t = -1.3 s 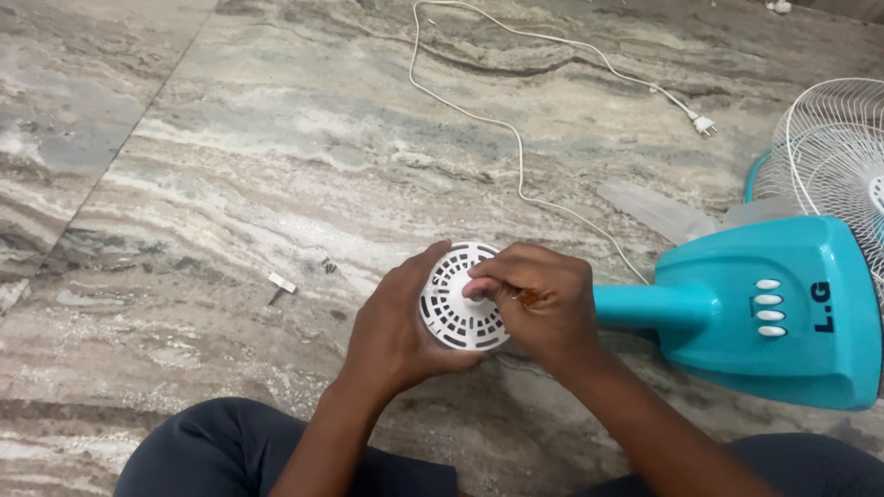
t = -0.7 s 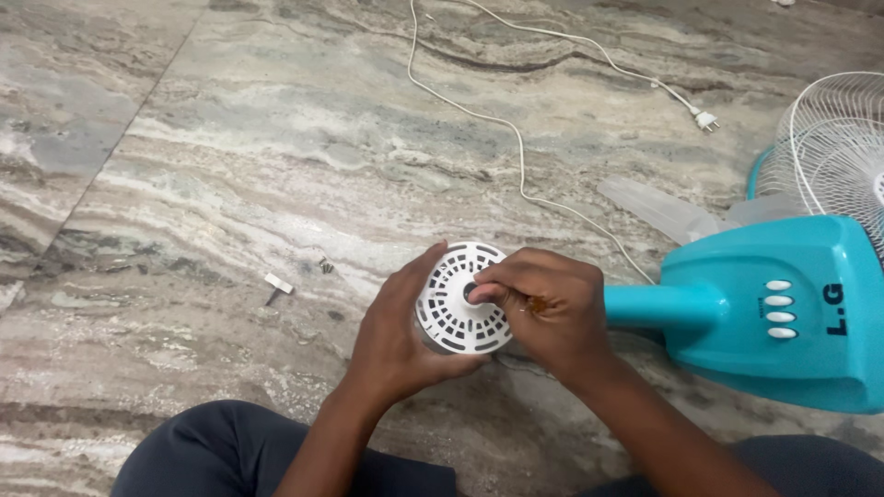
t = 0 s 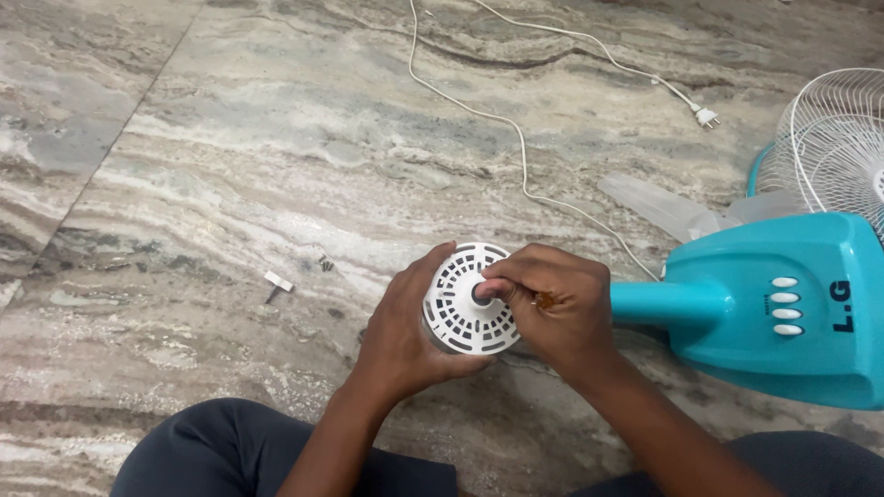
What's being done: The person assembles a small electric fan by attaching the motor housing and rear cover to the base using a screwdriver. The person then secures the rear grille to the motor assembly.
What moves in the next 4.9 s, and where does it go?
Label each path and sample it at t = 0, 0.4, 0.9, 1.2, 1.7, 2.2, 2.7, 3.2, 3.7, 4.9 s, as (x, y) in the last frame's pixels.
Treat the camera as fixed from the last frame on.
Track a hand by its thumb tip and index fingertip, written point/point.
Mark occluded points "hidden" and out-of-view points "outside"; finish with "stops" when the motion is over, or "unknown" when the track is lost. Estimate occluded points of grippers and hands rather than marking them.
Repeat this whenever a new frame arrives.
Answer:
amber-handled screwdriver: (540, 298) (547, 304) (545, 300) (543, 299) (536, 282) (593, 260) (572, 256) (565, 242) (564, 245) (619, 249)
right hand: (487, 283)/(485, 274) (488, 287)/(486, 281) (486, 283)/(486, 277) (488, 282)/(486, 274) (487, 288)/(480, 279) (555, 281)/(553, 254) (537, 277)/(540, 244) (526, 269)/(533, 274) (531, 265)/(529, 273) (600, 277)/(602, 257)

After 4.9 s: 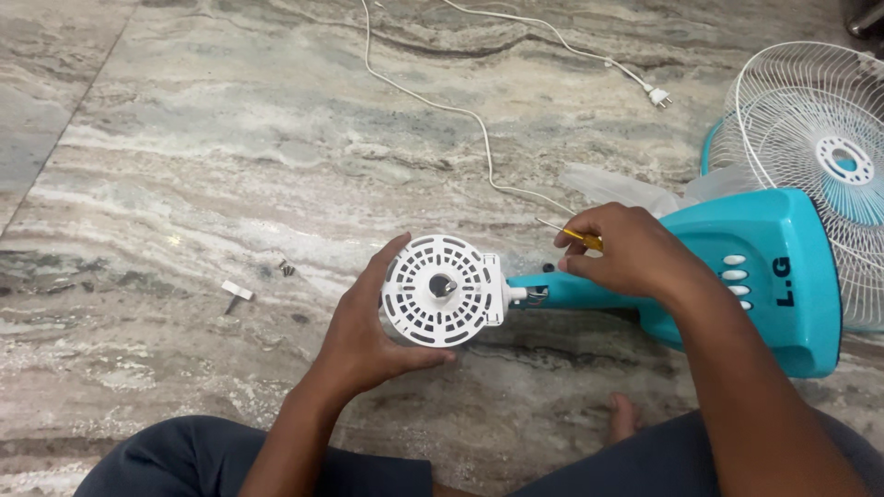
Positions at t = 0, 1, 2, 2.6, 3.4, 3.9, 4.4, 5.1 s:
teal table fan body with white motor housing: (655, 287) (656, 287) (656, 287) (656, 287) (656, 287) (654, 287) (653, 282) (638, 268)
amber-handled screwdriver: (577, 236) (517, 241) (540, 246) (536, 239) hidden hidden hidden hidden
left hand: (452, 364)/(406, 237) (268, 253)/(263, 244) (268, 268)/(272, 262) (279, 267)/(280, 267) (281, 270)/(282, 268) (286, 270)/(285, 270) (280, 241)/(277, 228) (368, 243)/(377, 249)
right hand: (561, 265)/(562, 245) (530, 260)/(509, 241) (519, 272)/(526, 240) (511, 258)/(516, 237) (516, 327)/(504, 261) (503, 312)/(501, 275) (509, 322)/(498, 270) (509, 301)/(493, 278)

